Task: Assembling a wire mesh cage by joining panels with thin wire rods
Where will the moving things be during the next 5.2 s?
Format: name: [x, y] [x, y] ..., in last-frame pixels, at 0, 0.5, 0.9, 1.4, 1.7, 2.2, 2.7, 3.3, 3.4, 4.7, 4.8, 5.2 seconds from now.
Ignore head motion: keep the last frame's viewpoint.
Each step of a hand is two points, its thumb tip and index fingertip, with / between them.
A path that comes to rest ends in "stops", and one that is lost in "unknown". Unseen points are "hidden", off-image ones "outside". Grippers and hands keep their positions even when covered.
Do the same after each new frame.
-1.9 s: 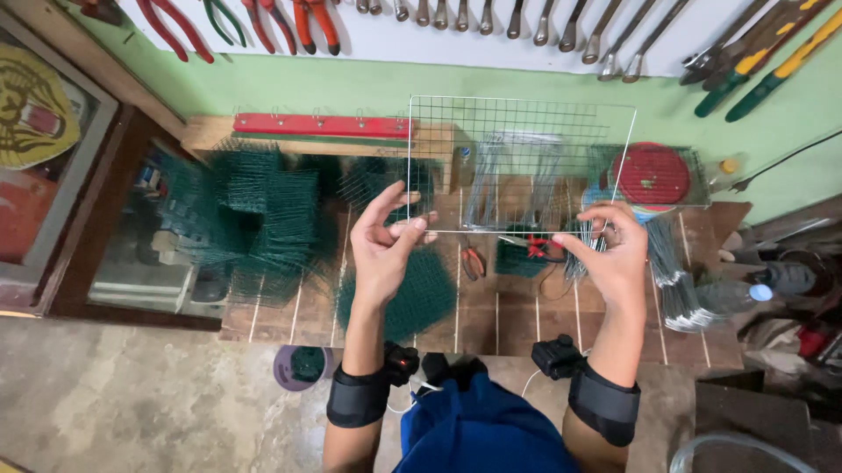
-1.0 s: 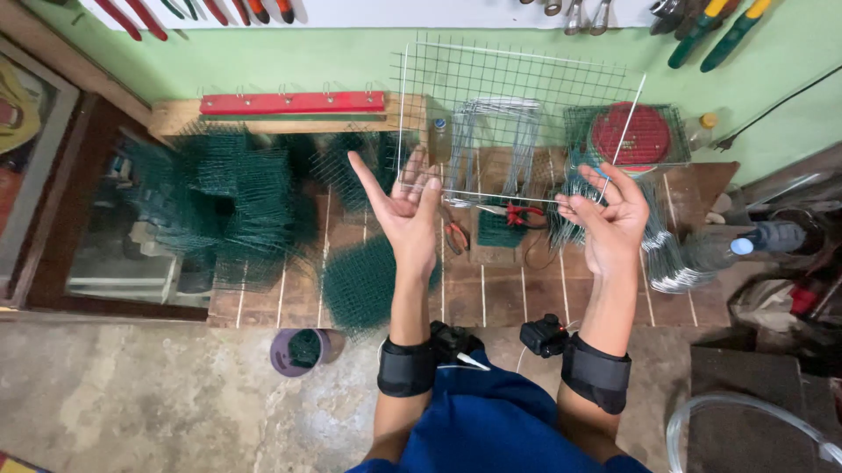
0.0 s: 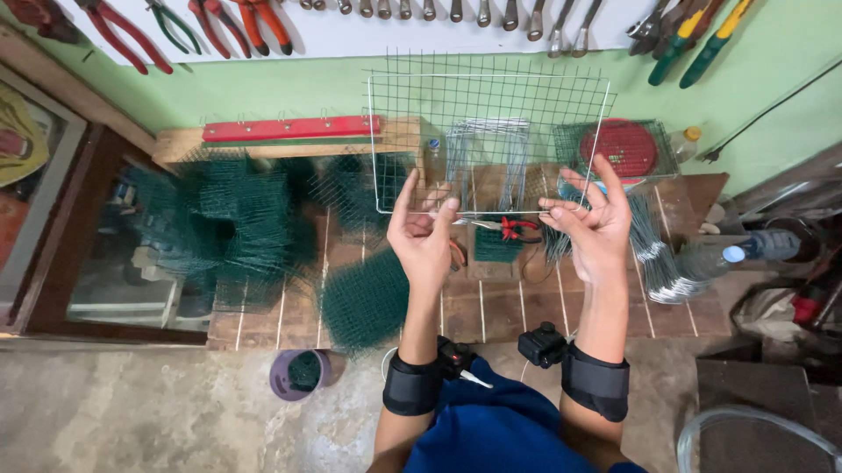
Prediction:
green wire mesh panel with silver rectangular frame: [484, 138] [486, 147] [488, 151] [489, 140] [484, 140] [475, 144] [466, 143] [465, 142] [467, 141] [460, 148] [461, 147] [460, 140]
left hand: [453, 204]/[414, 171] [448, 208]/[391, 174] [447, 212]/[393, 166] [435, 201]/[354, 186] [457, 207]/[426, 179] [476, 214]/[459, 178] [465, 213]/[458, 189] [475, 216]/[468, 190] [473, 213]/[469, 188] [480, 214]/[466, 191] stops
right hand: [557, 210]/[598, 156] [558, 212]/[592, 160] [565, 215]/[593, 165] [561, 214]/[595, 164] [558, 215]/[594, 166] [554, 217]/[586, 167] [543, 219]/[576, 168] [550, 217]/[578, 169] [550, 218]/[578, 170] [519, 227]/[567, 181] [520, 225]/[553, 191] [523, 217]/[566, 191]

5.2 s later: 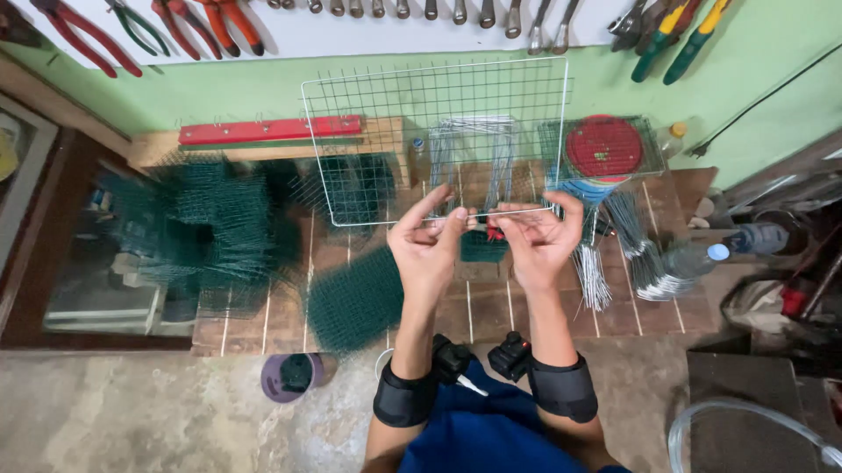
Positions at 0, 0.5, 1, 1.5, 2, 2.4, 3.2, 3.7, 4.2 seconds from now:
green wire mesh panel with silver rectangular frame: [438, 142] [427, 145] [429, 140] [429, 143] [449, 157] [447, 162] [429, 172] [384, 159] [337, 159]
left hand: [462, 213]/[446, 188] [455, 216]/[437, 188] [453, 219]/[435, 188] [458, 218]/[442, 187] [474, 219]/[463, 196] [468, 222]/[458, 199] [441, 226]/[433, 207] [405, 226]/[394, 199] [373, 219]/[356, 197]
right hand: [504, 219]/[546, 191] [501, 219]/[508, 208] [501, 224]/[511, 219] [507, 216]/[520, 212] [514, 212]/[533, 211] [512, 217]/[527, 216] [479, 220]/[499, 224] [448, 226]/[466, 228] [448, 217]/[454, 200]

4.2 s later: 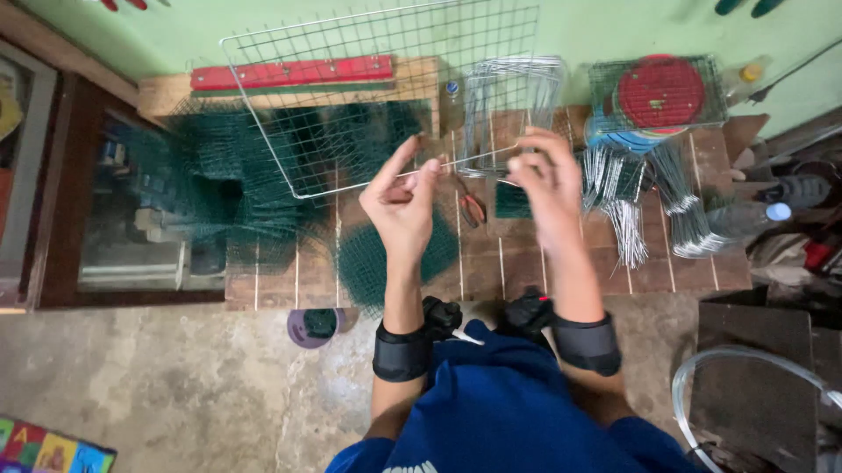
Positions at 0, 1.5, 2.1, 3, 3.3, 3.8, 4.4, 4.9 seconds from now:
green wire mesh panel with silver rectangular frame: [395, 95] [409, 84] [382, 97] [390, 111] [388, 111] [390, 116] [391, 121] [433, 111]
red-handled needle-nose pliers: hidden [580, 207] [531, 219] [479, 204] [473, 205] [470, 211] [472, 201] [515, 193]
left hand: [433, 166]/[414, 140] [444, 167]/[421, 134] [425, 172]/[401, 142] [431, 185]/[394, 149] [429, 187]/[384, 150] [430, 190]/[388, 153] [425, 187]/[384, 149] [438, 191]/[401, 140]
right hand: [514, 164]/[522, 145] [562, 221]/[588, 197] [519, 231]/[516, 207] [477, 204]/[464, 206] [476, 208]/[460, 206] [477, 203]/[456, 202] [471, 203]/[468, 205] [492, 200]/[498, 174]

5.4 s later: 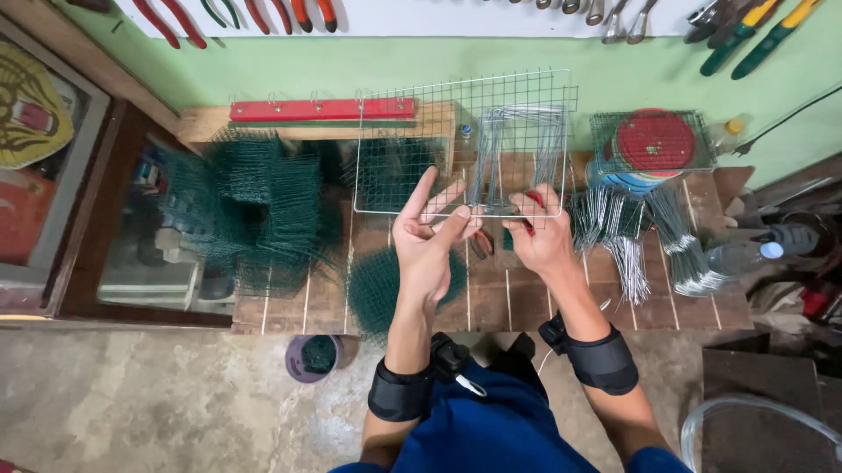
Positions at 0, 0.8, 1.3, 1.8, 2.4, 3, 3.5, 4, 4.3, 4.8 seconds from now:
green wire mesh panel with silver rectangular frame: [464, 148] [424, 141] [424, 147] [403, 143] [454, 153] [488, 144] [514, 147] [510, 138] [516, 137] [528, 141]
red-handled needle-nose pliers: [529, 210] [512, 219] [510, 218] [517, 242] [549, 232] [586, 221] [606, 206] [599, 208] [605, 210] [609, 210]
left hand: [464, 212]/[432, 169] [468, 210]/[416, 182] [466, 213]/[421, 187] [449, 219]/[405, 188] [489, 223]/[451, 192] [525, 212]/[488, 180] [542, 201]/[507, 171] [546, 199]/[510, 167] [551, 201]/[516, 169] [561, 203]/[528, 171]
right hand: [506, 221]/[513, 205] [505, 212]/[507, 205] [505, 214]/[498, 211] [489, 233]/[507, 231] [530, 218]/[521, 214] [560, 209]/[559, 205] [578, 197]/[573, 198] [575, 202]/[570, 193] [582, 202]/[573, 198] [589, 202]/[586, 208]

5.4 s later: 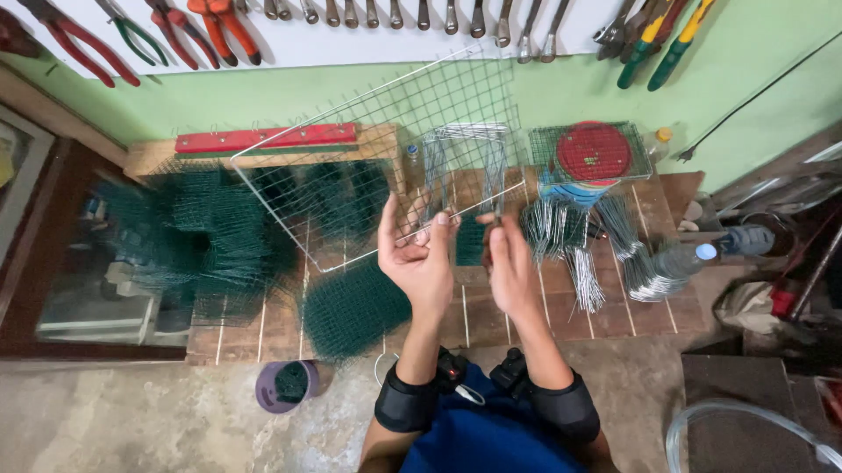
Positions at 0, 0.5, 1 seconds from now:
green wire mesh panel with silver rectangular frame: [392, 158] [401, 167] [407, 181]
red-handled needle-nose pliers: [497, 223] [491, 232] [496, 241]
left hand: [440, 218]/[395, 192] [447, 231]/[404, 206] [449, 241]/[406, 213]
right hand: [496, 230]/[481, 222] [491, 235]/[482, 222] [490, 241]/[484, 240]

